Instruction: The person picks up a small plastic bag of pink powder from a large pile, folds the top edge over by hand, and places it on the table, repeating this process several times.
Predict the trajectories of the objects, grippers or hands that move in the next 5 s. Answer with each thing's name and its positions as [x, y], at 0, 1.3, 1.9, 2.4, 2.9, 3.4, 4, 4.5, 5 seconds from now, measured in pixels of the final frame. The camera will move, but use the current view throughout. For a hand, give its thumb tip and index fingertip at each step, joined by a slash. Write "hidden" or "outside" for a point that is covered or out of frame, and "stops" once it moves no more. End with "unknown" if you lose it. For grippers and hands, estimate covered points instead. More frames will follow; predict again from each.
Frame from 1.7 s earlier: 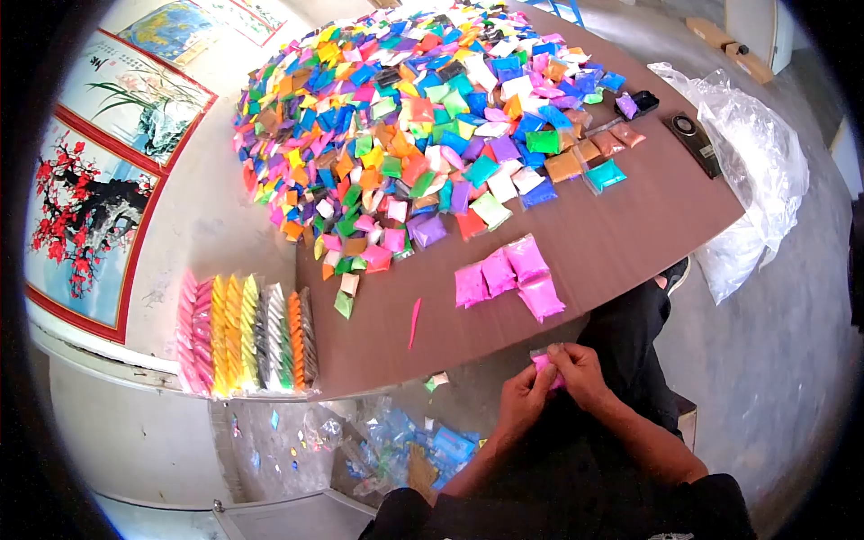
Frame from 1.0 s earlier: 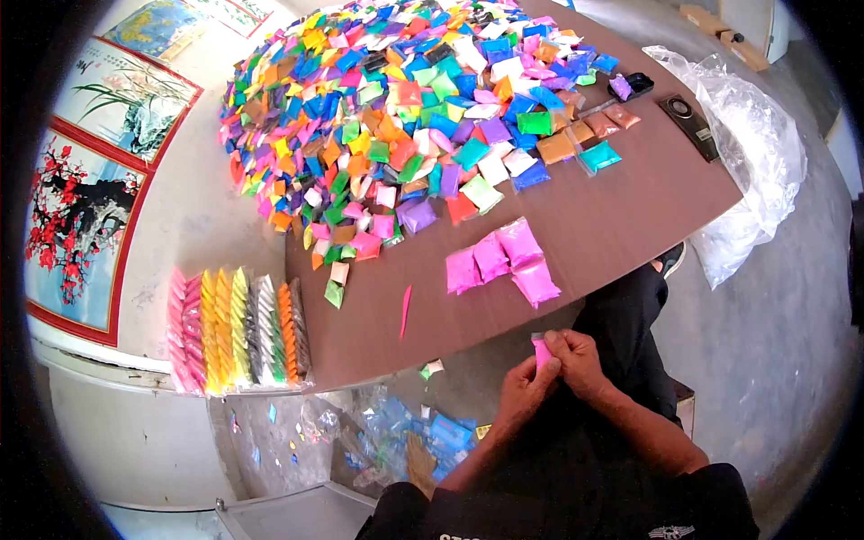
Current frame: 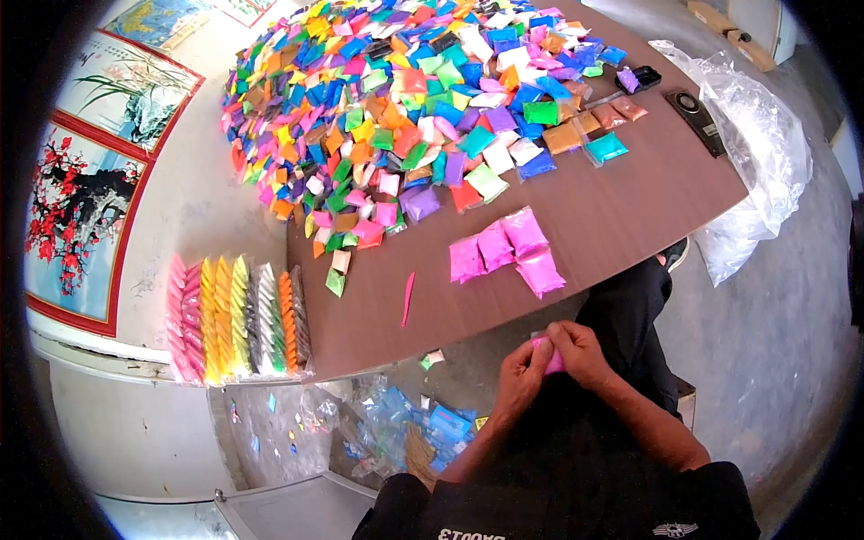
small plastic bag of pink powder: [547, 354] [545, 346] [545, 352] [545, 356] [548, 357] [540, 351] [535, 353] [539, 374] [552, 341]
left hand: [547, 344]/[552, 348] [554, 349]/[560, 356] [544, 344]/[552, 354] [546, 345]/[546, 358] [540, 340]/[544, 358] [529, 338]/[532, 357] [525, 340]/[520, 361] [534, 354]/[530, 361] [547, 331]/[544, 348]
right hand: [551, 329]/[547, 342] [555, 326]/[545, 343] [551, 330]/[542, 344] [549, 331]/[545, 342] [548, 334]/[541, 342] [545, 339]/[543, 356] [544, 352]/[540, 356] [544, 366]/[543, 370] [559, 339]/[554, 352]

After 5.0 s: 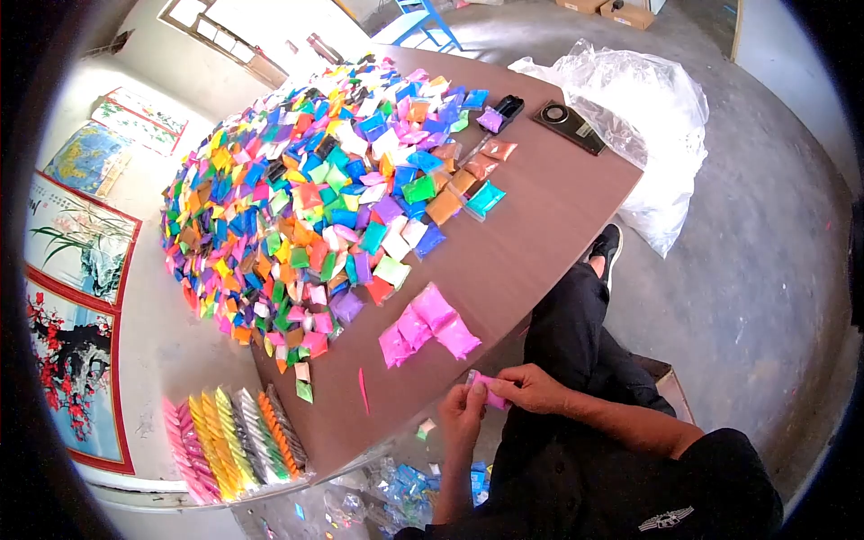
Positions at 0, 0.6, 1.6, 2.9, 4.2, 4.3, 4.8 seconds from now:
left hand: [478, 385]/[484, 399] [482, 383]/[484, 397] [483, 382]/[485, 392] [482, 387]/[485, 391] [484, 390]/[482, 387] [478, 392]/[478, 392] [494, 409]/[491, 395]

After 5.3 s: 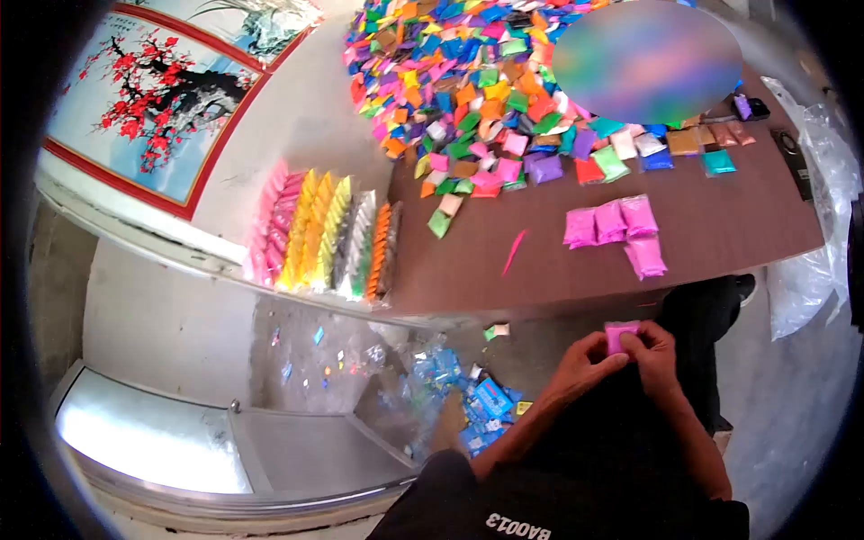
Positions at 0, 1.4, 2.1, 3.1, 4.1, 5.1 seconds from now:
small plastic bag of pink powder: [621, 339] [598, 344] [608, 346] [612, 338] stops
left hand: [619, 356]/[618, 345] [596, 337]/[594, 346] [607, 329]/[606, 338] [607, 331]/[608, 339] [609, 329]/[611, 337] [612, 338]/[609, 342]
right hand: [628, 336]/[624, 330] [608, 337]/[606, 337] [615, 337]/[612, 337] [617, 336]/[614, 337] stops

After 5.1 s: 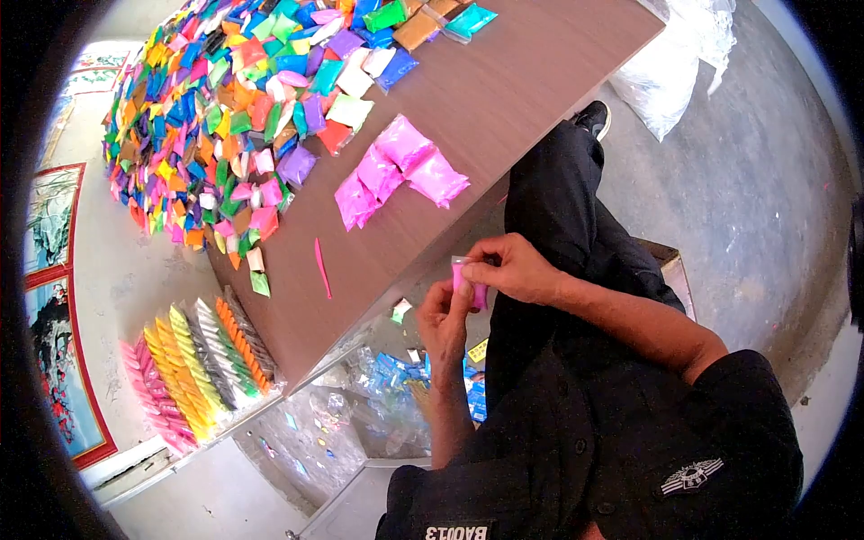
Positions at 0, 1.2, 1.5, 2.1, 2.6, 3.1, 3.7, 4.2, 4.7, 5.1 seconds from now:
small plastic bag of pink powder: [468, 282] [460, 283] [455, 283] [453, 287] [452, 287] [456, 286] [456, 291] [341, 293] [363, 282] [362, 281]
left hand: [465, 283]/[468, 285] [466, 288]/[468, 286] [457, 286]/[461, 283] [460, 288]/[458, 282] [460, 287]/[460, 283] [449, 286]/[456, 284] [459, 293]/[454, 286] [347, 290]/[335, 291] [391, 288]/[360, 277] [392, 292]/[358, 277]

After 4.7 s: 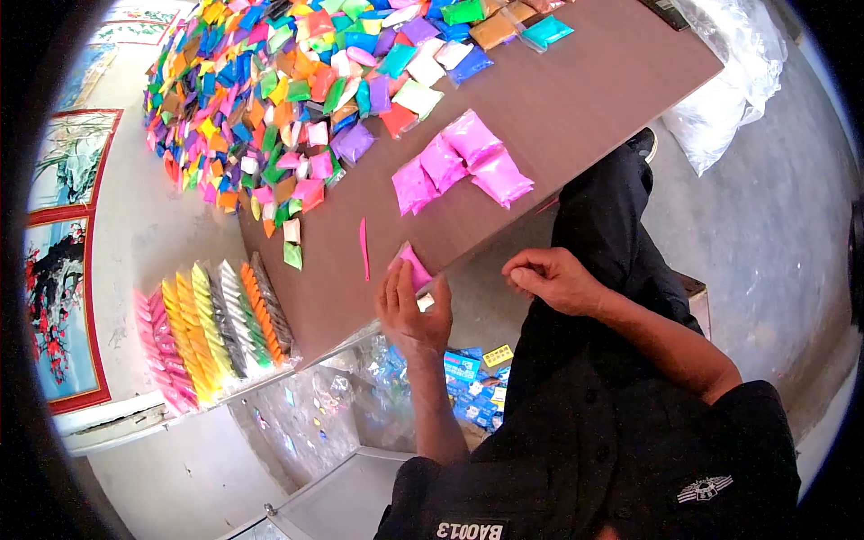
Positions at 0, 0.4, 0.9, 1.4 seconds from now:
small plastic bag of pink powder: [410, 269] [409, 267] [395, 259] [388, 258]
left hand: [437, 279]/[409, 263] [437, 283]/[406, 262] [417, 264]/[376, 250] [415, 274]/[384, 253]
right hand: [515, 275]/[508, 276] [511, 289]/[506, 284] [471, 295]/[462, 287] [433, 279]/[405, 266]

